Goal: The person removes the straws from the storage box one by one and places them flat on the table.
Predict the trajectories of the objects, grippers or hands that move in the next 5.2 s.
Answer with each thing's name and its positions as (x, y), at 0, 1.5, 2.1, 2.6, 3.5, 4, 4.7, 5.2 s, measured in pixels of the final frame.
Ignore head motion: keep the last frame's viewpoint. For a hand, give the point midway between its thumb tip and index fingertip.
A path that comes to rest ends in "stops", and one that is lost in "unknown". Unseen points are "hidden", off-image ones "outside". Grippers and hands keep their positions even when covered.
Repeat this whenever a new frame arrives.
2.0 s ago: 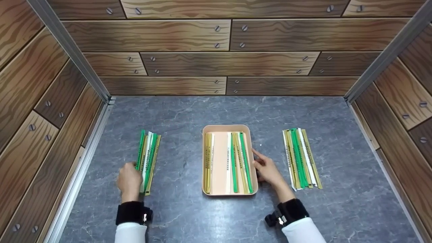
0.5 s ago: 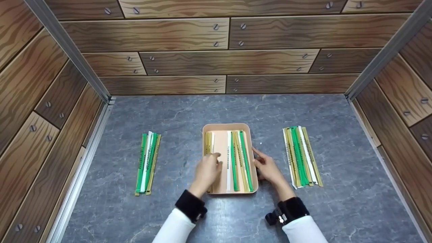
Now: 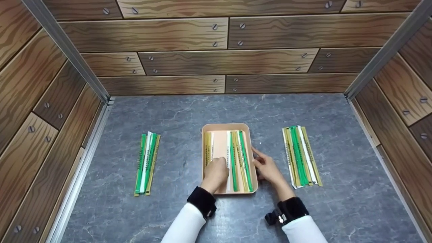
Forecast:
white wrapped straw: (228, 161) (210, 139) (169, 141) (142, 152) (144, 161) stops
left hand: (231, 170) (207, 156) (170, 157) (147, 165) (149, 168) (199, 163) (241, 171) (238, 173)

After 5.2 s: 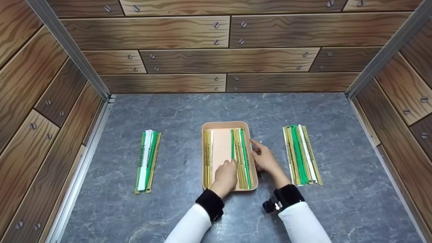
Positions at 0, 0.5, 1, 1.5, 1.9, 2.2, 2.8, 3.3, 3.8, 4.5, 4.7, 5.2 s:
green wrapped straw: (233, 159) (231, 158) (226, 152) (201, 139) (167, 150) (152, 155) (151, 160) stops
left hand: (238, 172) (235, 171) (229, 169) (207, 159) (174, 168) (164, 169) (160, 172) (160, 171) (195, 157) (210, 152) stops
right hand: (256, 148) (257, 148) (257, 148) (257, 148) (257, 148) (257, 148) (257, 148) (256, 148) (256, 148) (256, 148) (257, 148) (244, 164)

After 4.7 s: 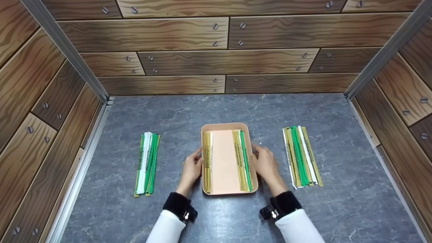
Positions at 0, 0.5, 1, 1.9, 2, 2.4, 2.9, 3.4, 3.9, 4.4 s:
white wrapped straw: (243, 159) (243, 159) (237, 158) (236, 155) (236, 155) (238, 152) (273, 148) (302, 153) stops
right hand: (257, 149) (244, 166) (246, 169) (244, 163) (244, 163) (245, 157) (280, 152) (308, 157) (294, 151) (244, 163)

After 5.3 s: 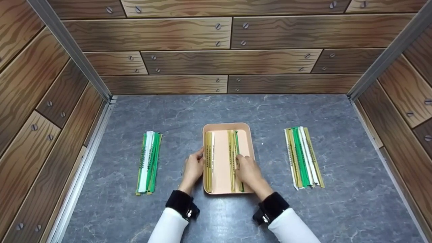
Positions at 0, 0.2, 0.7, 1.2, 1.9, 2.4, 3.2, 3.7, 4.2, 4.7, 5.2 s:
gold wrapped straw: (238, 159) (238, 158) (245, 155) (275, 149) (299, 157) stops
green wrapped straw: (240, 159) (240, 159) (240, 159) (240, 159) (240, 159) (240, 159) (239, 161) (239, 160) (241, 160) (242, 157) (258, 153)
right hand: (243, 166) (244, 165) (250, 160) (281, 156) (306, 163) (289, 159) (244, 164) (246, 164) (246, 165) (247, 158) (264, 155)

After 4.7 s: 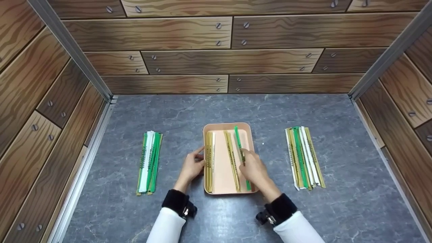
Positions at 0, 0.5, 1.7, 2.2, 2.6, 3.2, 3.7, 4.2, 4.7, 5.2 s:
green wrapped straw: (242, 157) (258, 153) (293, 158) stops
gold wrapped straw: (234, 161) (234, 161) (234, 161) (234, 161) (234, 161) (236, 161) (237, 162) (252, 154) (296, 157) (301, 156)
right hand: (248, 158) (265, 155) (294, 157) (250, 162) (242, 162) (242, 165) (243, 165) (261, 159) (301, 161) (304, 161)

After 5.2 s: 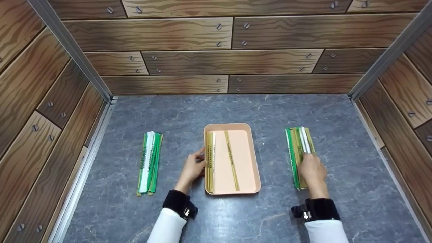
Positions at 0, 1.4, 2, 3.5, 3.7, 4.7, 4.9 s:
gold wrapped straw: (232, 161) (232, 161) (235, 161) (303, 157) stops
right hand: (304, 161) (237, 167) (243, 166) (308, 160) (302, 158) (218, 174) (223, 173)

